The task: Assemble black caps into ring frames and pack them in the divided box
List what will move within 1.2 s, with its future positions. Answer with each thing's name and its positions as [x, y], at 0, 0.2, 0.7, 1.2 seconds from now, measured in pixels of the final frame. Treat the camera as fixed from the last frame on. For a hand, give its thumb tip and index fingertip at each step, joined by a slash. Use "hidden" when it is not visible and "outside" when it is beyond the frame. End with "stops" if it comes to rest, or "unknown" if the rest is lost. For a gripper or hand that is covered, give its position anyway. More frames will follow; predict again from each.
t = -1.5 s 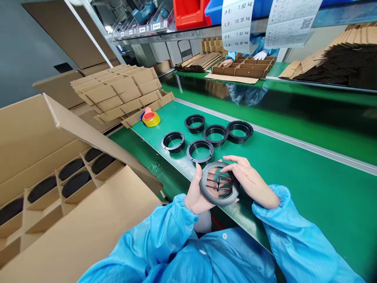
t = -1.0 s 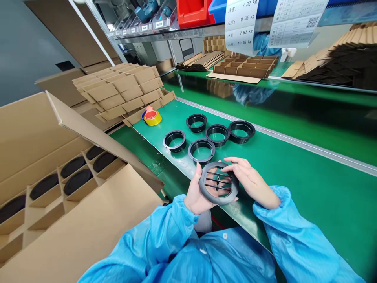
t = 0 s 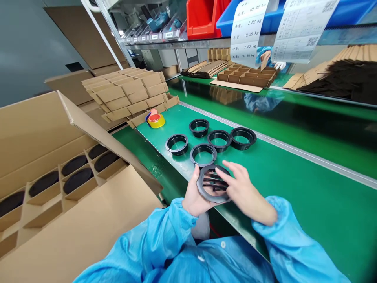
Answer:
black round louvered vent cap: [214, 184] [216, 182] [239, 131] [249, 150]
black plastic ring frame: [243, 138] [243, 138] [238, 136] [248, 154]
left hand: [198, 166]/[220, 171] [205, 164]/[221, 169] [229, 177]/[231, 172] [227, 177]/[230, 175]
right hand: [224, 189]/[215, 172] [211, 203]/[212, 173] [233, 139]/[245, 121] [242, 160]/[249, 139]

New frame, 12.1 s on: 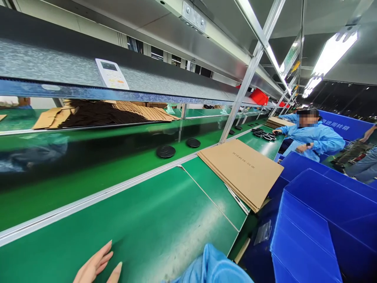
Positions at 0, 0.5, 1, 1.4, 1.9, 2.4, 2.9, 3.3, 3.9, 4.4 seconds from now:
black round louvered vent cap: [166, 152] [166, 152] [156, 156] [85, 277] hidden outside outside outside outside outside

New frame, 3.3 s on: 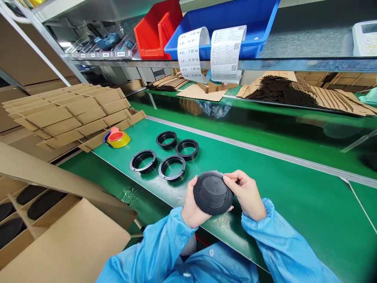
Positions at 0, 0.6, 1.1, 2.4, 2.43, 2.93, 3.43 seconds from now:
black round louvered vent cap: [213, 193] [211, 184] [211, 185] [213, 190] [213, 190] [208, 189] [171, 164]
left hand: [199, 176]/[217, 175] [196, 172]/[214, 170] [196, 173]/[211, 173] [197, 174]/[212, 175] [197, 174]/[212, 175] [195, 176]/[209, 178] [156, 191]/[166, 190]
right hand: [224, 177]/[225, 179] [224, 181]/[216, 176] [222, 182]/[214, 177] [229, 177]/[218, 180] [229, 177]/[218, 180] [205, 208]/[205, 180] [164, 178]/[167, 153]

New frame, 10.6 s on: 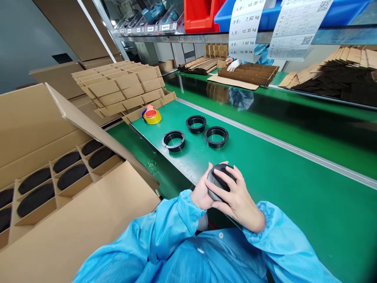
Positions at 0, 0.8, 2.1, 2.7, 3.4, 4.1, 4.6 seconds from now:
black round louvered vent cap: [221, 182] [214, 171] [232, 193] [222, 177] [226, 179] [219, 175] [212, 134]
left hand: [212, 163]/[228, 163] [203, 153]/[219, 152] [224, 170]/[237, 172] [211, 160]/[223, 156] [215, 160]/[228, 160] [213, 156]/[226, 159] [186, 153]/[194, 153]
right hand: [213, 205]/[205, 186] [234, 200]/[224, 198] [258, 159]/[250, 160] [238, 175]/[229, 167] [248, 170]/[233, 170] [212, 194]/[218, 161] [206, 142]/[214, 126]

